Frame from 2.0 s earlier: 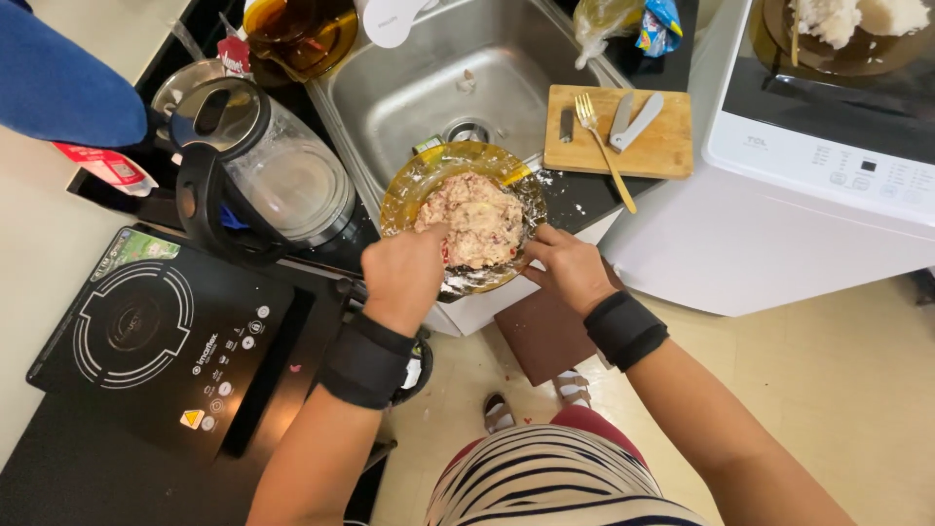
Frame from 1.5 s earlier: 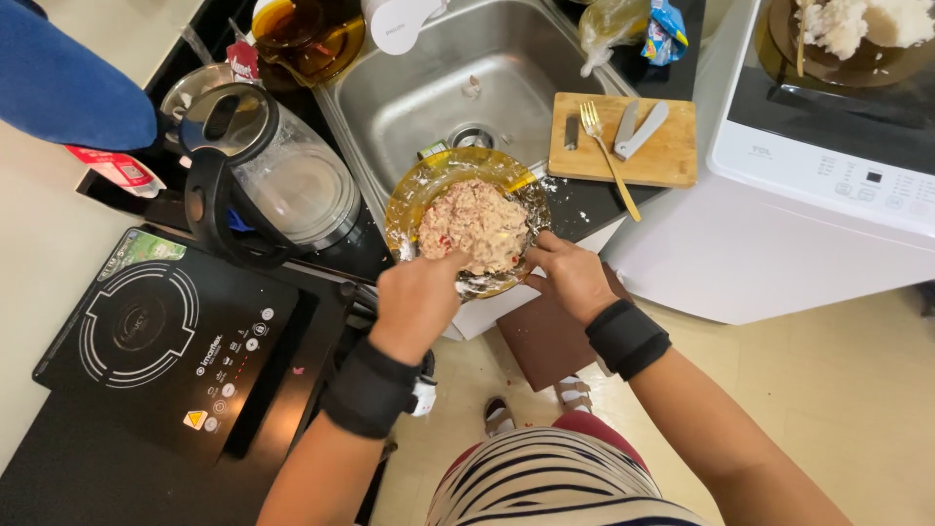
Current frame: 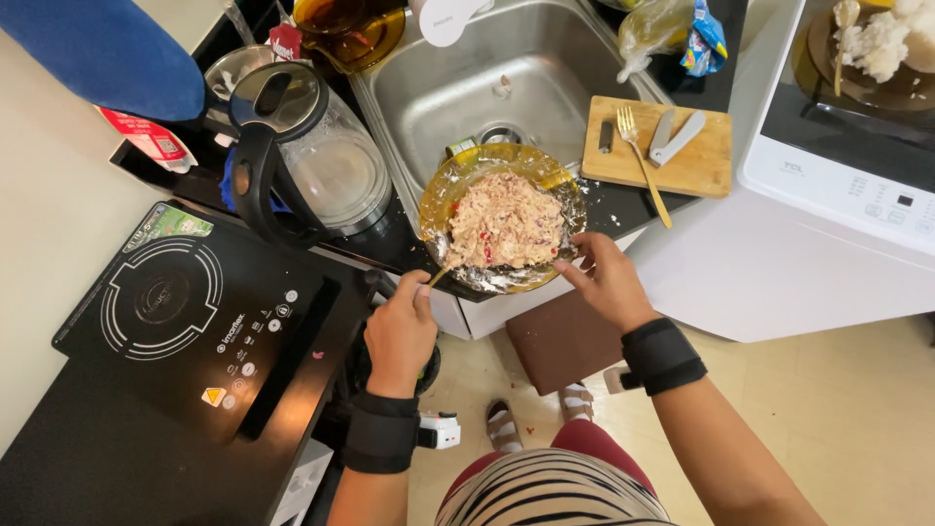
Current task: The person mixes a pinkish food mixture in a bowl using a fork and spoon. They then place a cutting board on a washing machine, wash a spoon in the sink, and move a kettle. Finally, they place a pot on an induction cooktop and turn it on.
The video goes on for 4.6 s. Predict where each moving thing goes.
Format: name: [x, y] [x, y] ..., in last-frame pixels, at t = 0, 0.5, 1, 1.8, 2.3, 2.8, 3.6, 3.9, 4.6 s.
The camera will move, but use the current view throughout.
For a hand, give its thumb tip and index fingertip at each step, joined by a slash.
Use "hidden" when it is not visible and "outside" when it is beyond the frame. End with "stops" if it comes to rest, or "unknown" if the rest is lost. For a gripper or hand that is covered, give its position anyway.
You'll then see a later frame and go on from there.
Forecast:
gold mixing spoon: [443, 272] [457, 267] [513, 247] [498, 259] [488, 255] [495, 251] [492, 239] [490, 243] [488, 246]
gold fork: [643, 164] [643, 164] [643, 162] [578, 236] [547, 251] [551, 240] [557, 216] [562, 211] [570, 222]
left hand: [426, 289]/[425, 278] [447, 286]/[445, 277] [512, 269]/[502, 263] [500, 272]/[494, 268] [488, 268]/[480, 265] [495, 270]/[487, 264] [493, 257]/[484, 250] [489, 268]/[481, 266] [487, 267]/[482, 266]
right hand: [557, 264]/[576, 242] [578, 241]/[592, 227] [642, 203]/[664, 186] [613, 246]/[587, 231] [593, 278]/[555, 245] [603, 274]/[561, 234] [610, 253]/[567, 214] [614, 246]/[572, 208] [621, 251]/[578, 219]

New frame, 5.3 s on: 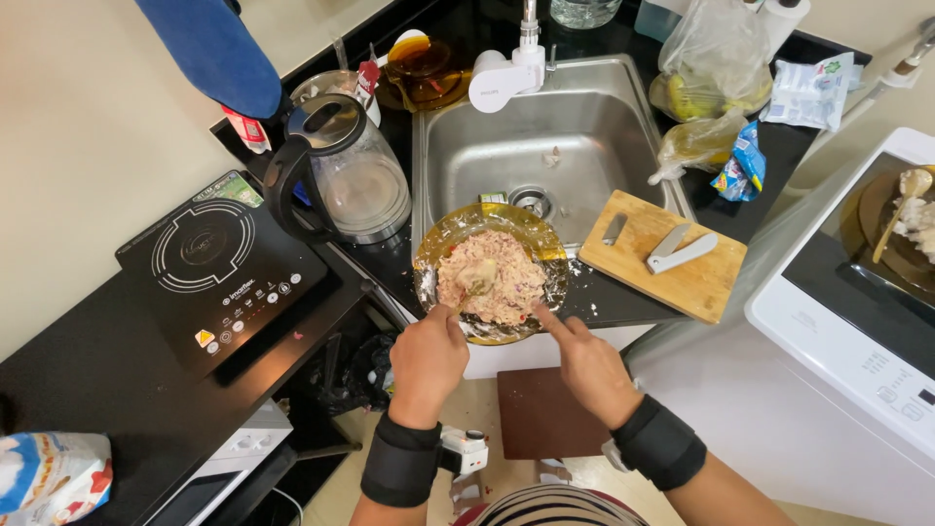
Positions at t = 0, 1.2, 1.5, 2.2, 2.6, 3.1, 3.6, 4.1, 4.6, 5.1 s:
gold mixing spoon: [463, 300] [452, 291] [459, 299] [440, 293] [465, 288] [459, 299] [465, 306] [454, 328] [472, 318] [479, 315]
gold fork: [530, 304] [562, 277] [539, 298] [549, 287] [532, 295] [574, 266] [564, 268] [555, 263] [564, 268] [564, 268]
left hand: [452, 322]/[452, 319] [441, 308]/[442, 294] [448, 313]/[444, 305] [423, 314]/[422, 309] [447, 323]/[458, 291] [443, 328]/[451, 300] [455, 332]/[467, 310] [447, 337]/[451, 335] [459, 324]/[471, 316] [466, 326]/[479, 313]
right hand: [572, 349]/[540, 303] [596, 313]/[584, 286] [568, 318]/[558, 300] [576, 318]/[561, 289] [580, 328]/[555, 299] [605, 310]/[595, 282] [600, 310]/[581, 277] [569, 304]/[561, 290] [549, 325]/[544, 319] [547, 325]/[549, 324]

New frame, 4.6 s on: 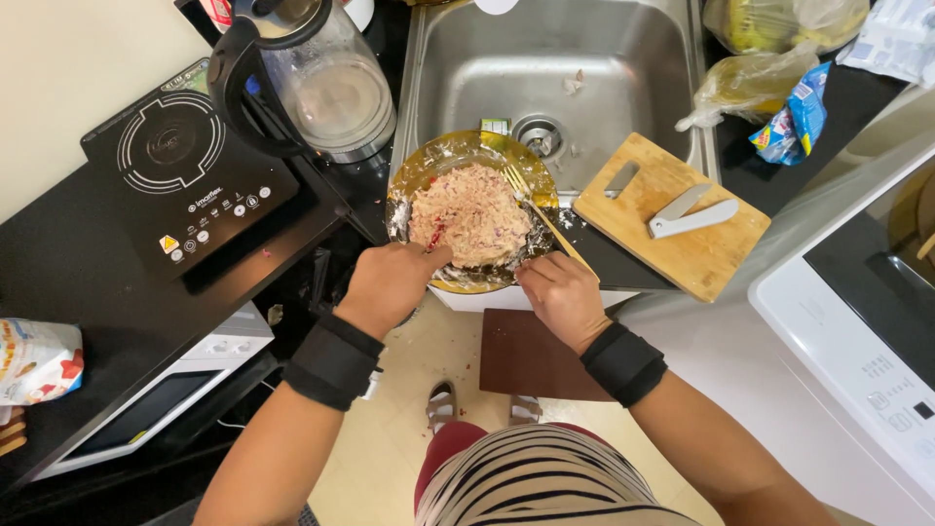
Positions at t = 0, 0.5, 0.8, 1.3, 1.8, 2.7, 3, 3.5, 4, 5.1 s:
gold mixing spoon: [450, 259] [459, 256] [480, 239] [474, 239] [439, 233] [438, 247] stops
left hand: [426, 267]/[441, 259] [432, 271]/[449, 258] [456, 257]/[467, 241] [450, 257]/[463, 237] [411, 265]/[432, 240] [365, 242]/[372, 223] [388, 247]/[391, 225] [400, 251]/[404, 225] [429, 250]/[430, 229] [601, 207]/[587, 199]
right hand: [524, 280]/[520, 274] [523, 280]/[525, 279] [523, 280]/[525, 281] [518, 283]/[521, 278] [514, 283]/[517, 277] [572, 276]/[592, 248] [574, 281]/[573, 238] [581, 279]/[566, 237] [645, 275]/[652, 254] [724, 279]/[759, 248]

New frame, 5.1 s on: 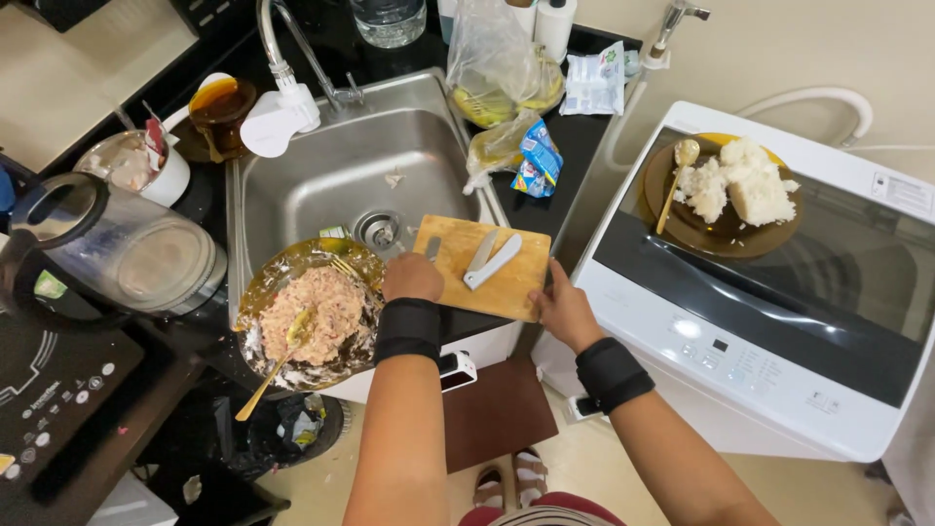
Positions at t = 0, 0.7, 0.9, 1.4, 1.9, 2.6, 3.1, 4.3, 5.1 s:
amber glass bowl of pink mixture: [311, 314] [311, 314] [311, 314] [311, 314] [311, 314] [311, 314] [311, 314] [431, 272] [435, 270]
gold mixing spoon: [276, 368] [276, 368] [276, 368] [276, 368] [276, 368] [276, 368] [276, 368] [276, 368] [393, 302]
wooden cutting board with folding knife: [481, 267] [639, 244] [757, 255] [864, 259] [855, 240] [820, 233] stops
left hand: [423, 269]/[414, 265] [569, 240]/[557, 227] [679, 243]/[670, 229] [819, 249]/[790, 236] [833, 232]/[823, 226] [387, 310]/[375, 315] [229, 389]/[231, 374] [356, 314]/[360, 307] [377, 342]/[387, 314]
right hand: [531, 293]/[550, 258] [702, 293]/[726, 269] [833, 311]/[856, 291] outside [929, 282]/outside [580, 276]/[585, 281] [412, 288]/[415, 279] [507, 276]/[518, 258] [505, 291]/[510, 269]

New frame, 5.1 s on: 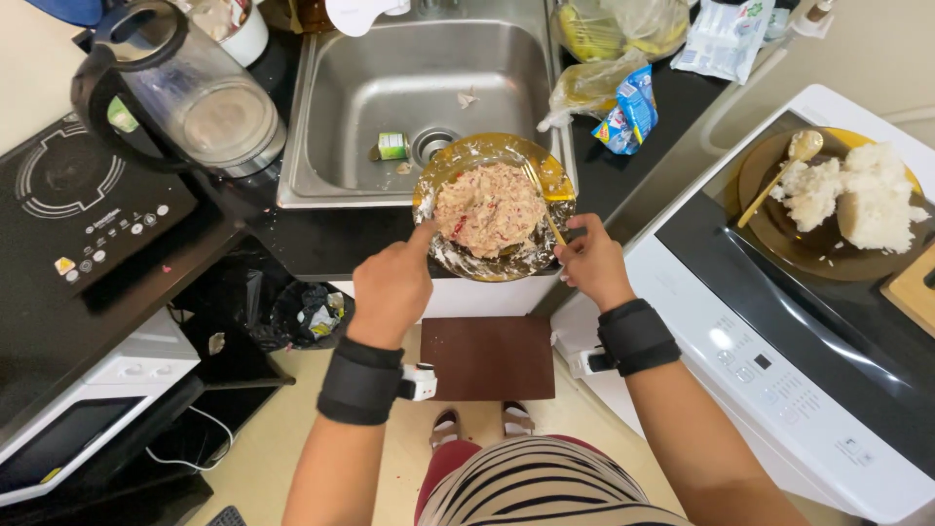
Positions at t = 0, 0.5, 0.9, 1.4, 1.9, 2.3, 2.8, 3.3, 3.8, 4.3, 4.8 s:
gold mixing spoon: [443, 225] [471, 243] [455, 227] [422, 239] stops
left hand: [417, 260]/[433, 235] [439, 277]/[464, 246] [428, 246]/[445, 222] [339, 157]/[338, 155] outside outside outside outside outside outside outside
right hand: [556, 249]/[568, 229] [556, 247]/[563, 238] [556, 246]/[564, 237] [578, 193]/[581, 192] [374, 11]/[400, 22] outside outside outside outside outside outside

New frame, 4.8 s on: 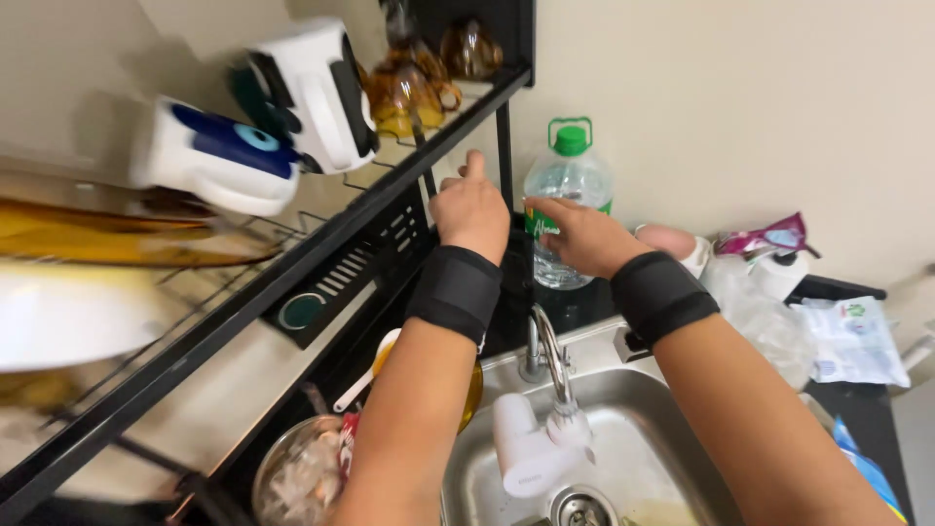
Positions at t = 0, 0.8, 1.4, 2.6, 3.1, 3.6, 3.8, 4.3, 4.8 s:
clean gold spoon: hidden [732, 488] outside outside outside [748, 466] [658, 338] [565, 263] [538, 250]
left hand: [483, 200]/[474, 191] outside outside outside outside outside [472, 380]/[466, 368] [466, 261]/[476, 244] [496, 259]/[497, 225]
right hand: [543, 240]/[526, 199] outside/[765, 517] outside outside outside [804, 487]/[765, 464] [706, 357]/[686, 341] [585, 274]/[576, 265] [565, 269]/[550, 254]

